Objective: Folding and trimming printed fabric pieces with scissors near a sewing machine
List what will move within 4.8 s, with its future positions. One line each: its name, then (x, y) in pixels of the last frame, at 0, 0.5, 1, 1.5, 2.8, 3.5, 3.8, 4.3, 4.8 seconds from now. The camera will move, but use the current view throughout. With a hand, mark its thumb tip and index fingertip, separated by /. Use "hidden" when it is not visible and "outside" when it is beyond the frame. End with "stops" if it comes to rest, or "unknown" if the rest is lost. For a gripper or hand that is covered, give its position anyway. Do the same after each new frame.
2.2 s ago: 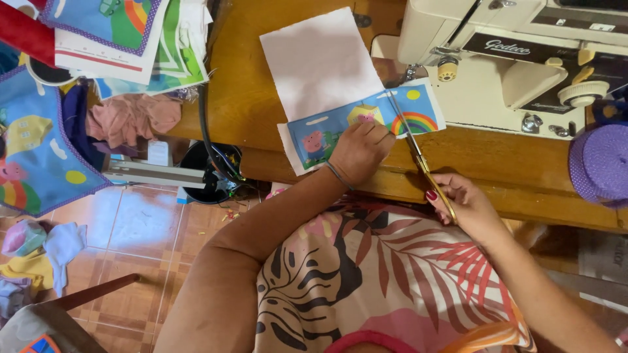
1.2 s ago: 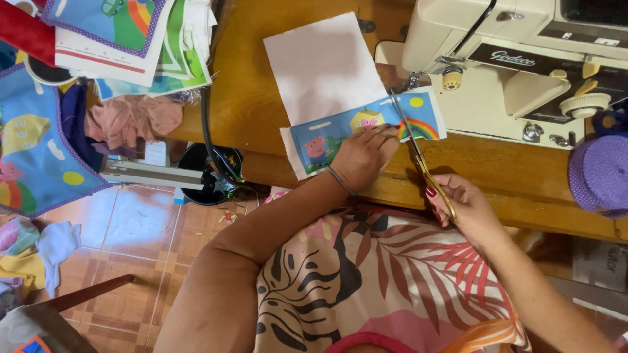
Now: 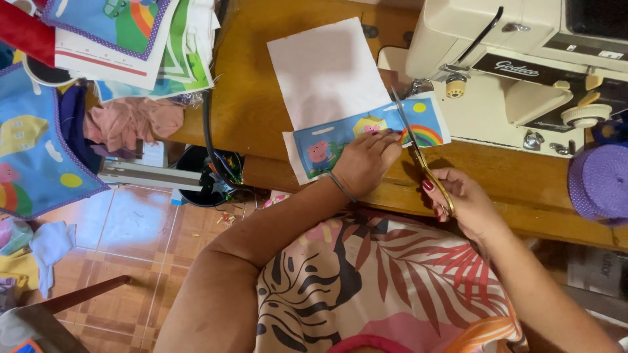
gold-handled scissors: (421, 158) (419, 152) (417, 145) (415, 138) (449, 184) (505, 224) (471, 203) (413, 144) (419, 149)
white fabric with Peppa Pig band: (339, 100) (338, 99) (337, 98) (337, 97) (344, 100) (344, 104) (344, 104) (345, 103) (330, 89)
small rainbow print fabric scrap: (424, 120) (424, 120) (424, 120) (424, 120) (424, 120) (397, 122) (242, 49) (239, 64) (239, 64)
left hand: (396, 150)/(401, 142) (395, 149)/(402, 142) (396, 149)/(400, 143) (396, 151)/(400, 140) (400, 149)/(387, 144) (375, 120)/(382, 113) (284, 84)/(267, 50) (339, 142)/(327, 105) (338, 122)/(318, 88)
right hand: (425, 184)/(426, 177) (424, 180)/(426, 173) (423, 171)/(426, 166) (421, 164)/(425, 160) (457, 222)/(451, 197) (524, 269)/(510, 234) (485, 239)/(470, 227) (420, 166)/(418, 166) (424, 178)/(420, 168)

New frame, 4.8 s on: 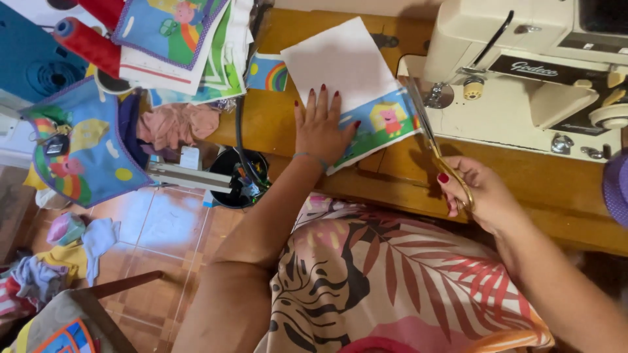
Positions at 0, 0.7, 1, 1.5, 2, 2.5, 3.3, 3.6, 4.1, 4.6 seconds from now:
gold-handled scissors: (435, 149) (417, 216) (404, 216) (393, 213) (369, 199) (368, 200) (361, 188) (353, 182) (350, 173) (346, 165)
left hand: (356, 124)/(339, 94) (334, 175)/(334, 188) (336, 170)/(330, 187) (334, 169)/(324, 185) (335, 169)/(336, 171) (336, 169)/(337, 173) (336, 173)/(337, 177) (335, 174)/(337, 176) (336, 176)/(338, 179) (335, 177)/(336, 181)
right hand: (439, 176)/(437, 168) (450, 245)/(432, 224) (429, 244)/(415, 228) (417, 241)/(404, 224) (385, 221)/(380, 212) (383, 224)/(382, 216) (372, 207)/(373, 204) (366, 206)/(368, 202) (358, 193)/(364, 192) (353, 181)/(362, 185)

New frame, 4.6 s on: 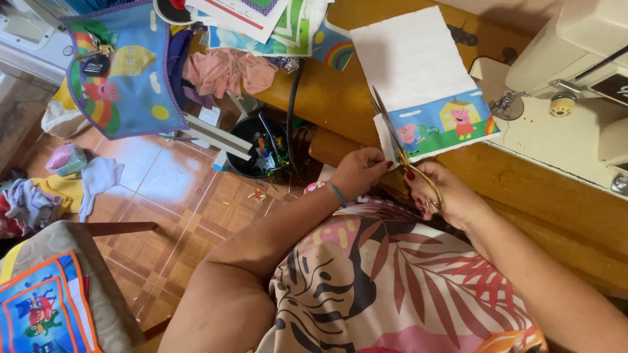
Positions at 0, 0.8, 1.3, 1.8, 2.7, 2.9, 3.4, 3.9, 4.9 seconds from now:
gold-handled scissors: (402, 155) (402, 149) (476, 168) (516, 220) (530, 201) (570, 196) (583, 156) stops
narrow white fabric strip: (385, 138) (377, 147) (347, 97) (318, 48) stops
left hand: (385, 165)/(385, 170) (385, 166)/(385, 171) (335, 58)/(327, 62) (446, 171)/(454, 128) (481, 128)/(499, 114) (485, 121)/(510, 107) (489, 116)/(519, 100) (479, 117)/(510, 97) (469, 114)/(496, 98)
right hand: (407, 173)/(411, 180) (411, 168)/(413, 174) (479, 205)/(478, 195) (520, 257)/(525, 244) (547, 229)/(542, 231) (573, 230)/(585, 206) (502, 150)/(509, 124) (487, 161)/(498, 137) (549, 132)/(559, 118)

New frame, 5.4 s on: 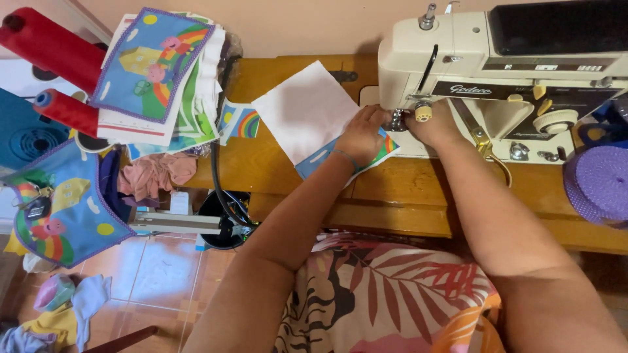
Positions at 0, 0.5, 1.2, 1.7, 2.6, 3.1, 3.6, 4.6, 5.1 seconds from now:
gold-handled scissors: (481, 138) (481, 138) (480, 136) (479, 135) (514, 190) outside outside (599, 158) (599, 158)
white fabric with Peppa Pig band: (323, 126) (323, 124) (320, 126) (320, 124) (318, 124) (316, 124) (322, 129) (332, 129) (357, 126)
left hand: (378, 135)/(388, 119) (387, 133)/(403, 116) (377, 132)/(388, 117) (366, 133)/(379, 105) (367, 135)/(383, 110) (367, 134)/(379, 110) (303, 152)/(311, 139) (338, 185)/(351, 174) (357, 185)/(373, 179)
right hand: (407, 118)/(415, 109) (400, 129)/(406, 131) (444, 125)/(450, 112) (470, 159)/(488, 127) (515, 210)/(512, 188) outside unknown

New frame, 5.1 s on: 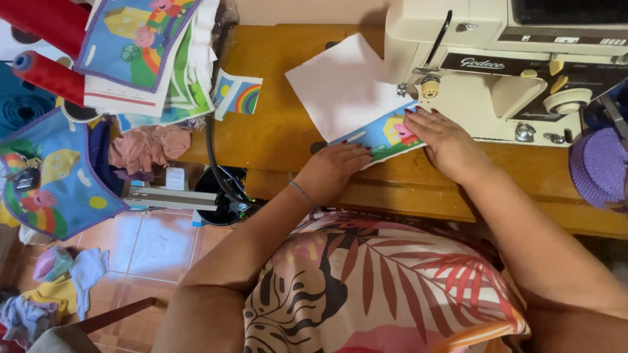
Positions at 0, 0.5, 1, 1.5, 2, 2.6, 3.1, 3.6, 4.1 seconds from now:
white fabric with Peppa Pig band: (358, 101) (391, 114) (390, 116) (388, 114) (389, 113) (392, 114) (390, 113) (392, 115) (386, 129)
left hand: (356, 163)/(373, 157) (374, 171)/(386, 153) (399, 186)/(384, 133) (374, 179)/(348, 131) (358, 161)/(353, 134) (331, 150)/(340, 125) (328, 149)/(340, 127) (328, 163)/(353, 142) (345, 140)/(357, 115)
right hand: (427, 141)/(405, 122) (422, 179)/(418, 144) (406, 166)/(416, 130) (408, 166)/(438, 123) (444, 153)/(438, 131) (452, 153)/(443, 130) (455, 153)/(443, 131) (457, 153)/(444, 133) (441, 160)/(455, 149)

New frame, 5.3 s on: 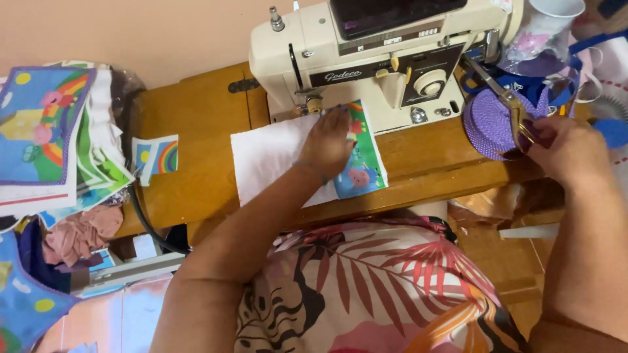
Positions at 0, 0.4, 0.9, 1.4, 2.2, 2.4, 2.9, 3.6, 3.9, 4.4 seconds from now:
gold-handled scissors: (509, 101) (538, 101) (575, 223) (287, 171) (285, 174) (323, 169) (362, 213) stops
white fabric with Peppa Pig band: (306, 161) (306, 171) (313, 192) (311, 224) (303, 217) (291, 213) (288, 215) (291, 213) (286, 217) (284, 216)
left hand: (355, 146)/(351, 113) (357, 149)/(343, 127) (326, 160)/(330, 146) (315, 221)/(308, 195) (328, 217)/(321, 205) (306, 201)/(272, 217) (304, 218)/(298, 221) (306, 213)/(308, 200) (295, 211)/(299, 211) (287, 200)/(293, 197)
right hand: (529, 147)/(534, 129) (551, 141)/(570, 112) (563, 254)/(551, 209) (327, 207)/(324, 168) (333, 204)/(329, 169) (366, 203)/(357, 171) (407, 253)/(391, 201) (394, 251)/(385, 204) stops

